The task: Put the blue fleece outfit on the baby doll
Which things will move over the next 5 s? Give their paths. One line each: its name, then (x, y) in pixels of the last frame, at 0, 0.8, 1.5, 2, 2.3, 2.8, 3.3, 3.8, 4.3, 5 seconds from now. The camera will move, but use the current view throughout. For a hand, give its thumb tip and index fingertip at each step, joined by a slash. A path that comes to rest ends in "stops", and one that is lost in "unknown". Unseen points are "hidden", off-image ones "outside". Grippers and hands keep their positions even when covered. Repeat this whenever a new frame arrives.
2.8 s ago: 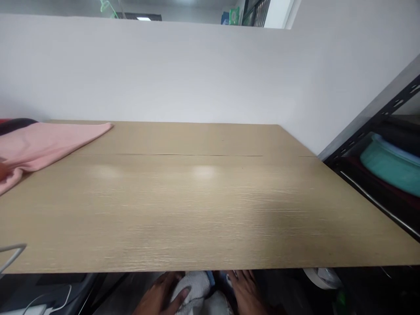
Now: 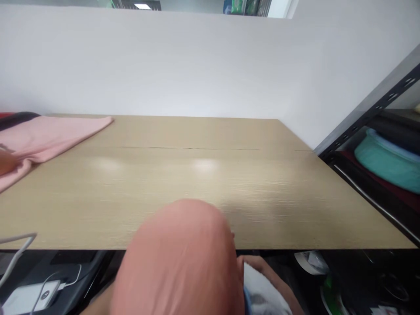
baby doll in white clothes: hidden (207, 245) (205, 187) (204, 164) (205, 159) stops

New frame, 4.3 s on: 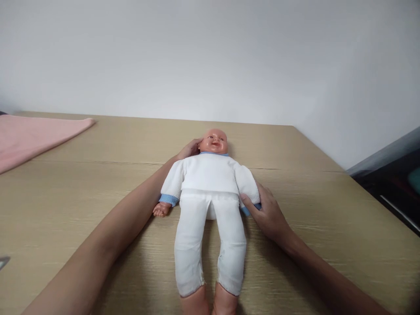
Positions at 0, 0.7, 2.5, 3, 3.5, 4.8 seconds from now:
left hand: (205, 137)/(213, 142) (204, 138)/(211, 142) outside outside unknown

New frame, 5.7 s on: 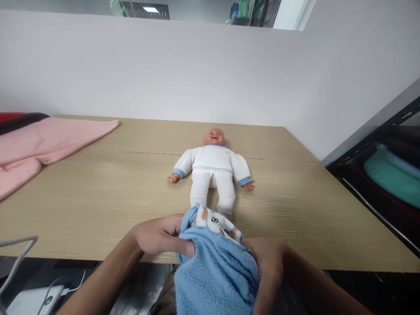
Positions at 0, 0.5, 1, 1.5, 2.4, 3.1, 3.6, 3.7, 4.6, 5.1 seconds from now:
blue fleece outfit: (213, 262) (210, 256) (212, 245) (209, 240) (210, 243) (213, 247) (215, 231) (216, 228) (213, 216) (215, 222)
left hand: (191, 252)/(200, 249) (182, 276)/(187, 266) (203, 249)/(202, 227) (192, 226)/(189, 221) (195, 234)/(195, 222) (200, 243)/(201, 216) (196, 223)/(196, 207) (195, 220)/(196, 208) (191, 196)/(191, 196) (200, 177)/(197, 174)
right hand: outside/(200, 286) (225, 276)/(200, 243) (212, 234)/(207, 219) (207, 222)/(207, 227) (211, 230)/(213, 226) (220, 236)/(204, 218) (213, 221)/(208, 213) (215, 219)/(210, 209) (215, 207)/(220, 205) (234, 215)/(228, 212)

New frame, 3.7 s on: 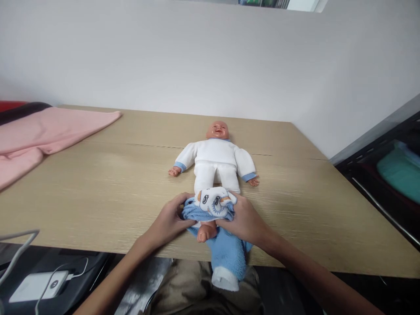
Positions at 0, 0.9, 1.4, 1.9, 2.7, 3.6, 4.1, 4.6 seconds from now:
blue fleece outfit: (218, 224) (215, 212) (217, 219) (216, 232) (220, 216) (229, 220) (222, 211) (222, 204)
left hand: (196, 215)/(198, 203) (193, 191)/(193, 190) (202, 172)/(199, 169) (223, 231)/(229, 218) (223, 208)/(224, 201) (214, 230)/(213, 230) (218, 198)/(221, 204) (209, 204)/(222, 204)
right hand: (217, 215)/(212, 205) (217, 203)/(222, 201) (237, 212)/(230, 209) (244, 244)/(238, 223) (241, 224)/(227, 214) (243, 224)/(229, 222) (251, 233)/(229, 226) (260, 215)/(248, 218)

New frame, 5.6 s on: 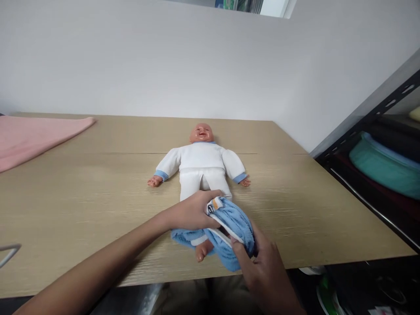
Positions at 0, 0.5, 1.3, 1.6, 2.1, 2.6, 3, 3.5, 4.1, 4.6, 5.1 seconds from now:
baby doll in white clothes: (202, 165) (202, 165) (202, 165) (202, 165) (202, 165) (202, 165) (202, 165) (202, 165) (205, 155) (204, 158) (204, 161)
blue fleece outfit: (222, 229) (231, 236) (221, 224) (219, 220) (219, 213) (219, 205) (219, 210) (212, 196) (207, 184) (206, 187) (205, 190)
left hand: (218, 223)/(222, 210) (218, 231)/(222, 212) (221, 212)/(225, 195) (219, 213)/(226, 194) (224, 218)/(219, 212) (228, 212)/(227, 196) (214, 217)/(205, 208) (189, 182)/(188, 184) (192, 158)/(189, 162) (186, 160)/(186, 166) (190, 156)/(184, 162)
right hand: (233, 233)/(228, 218) (249, 237)/(243, 231) (238, 226)/(239, 220) (234, 224)/(240, 210) (244, 208)/(242, 209) (237, 212)/(235, 196) (231, 183)/(234, 189) (225, 167)/(228, 174) (222, 152)/(223, 160) (224, 159)/(220, 159) (218, 160)/(222, 163)

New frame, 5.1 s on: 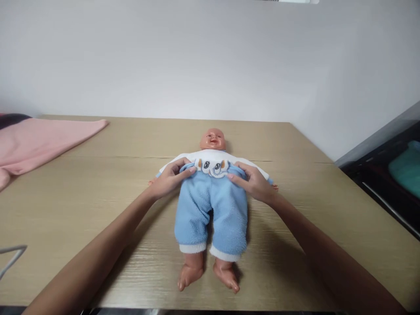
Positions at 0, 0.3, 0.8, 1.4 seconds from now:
blue fleece outfit: (211, 206) (210, 197) stops
left hand: (196, 167)/(190, 172) (192, 160)/(190, 167) (188, 162)/(187, 167) (191, 175)/(189, 177)
right hand: (227, 172)/(232, 174) (228, 160)/(230, 168) (233, 165)/(234, 169) (233, 174)/(229, 175)

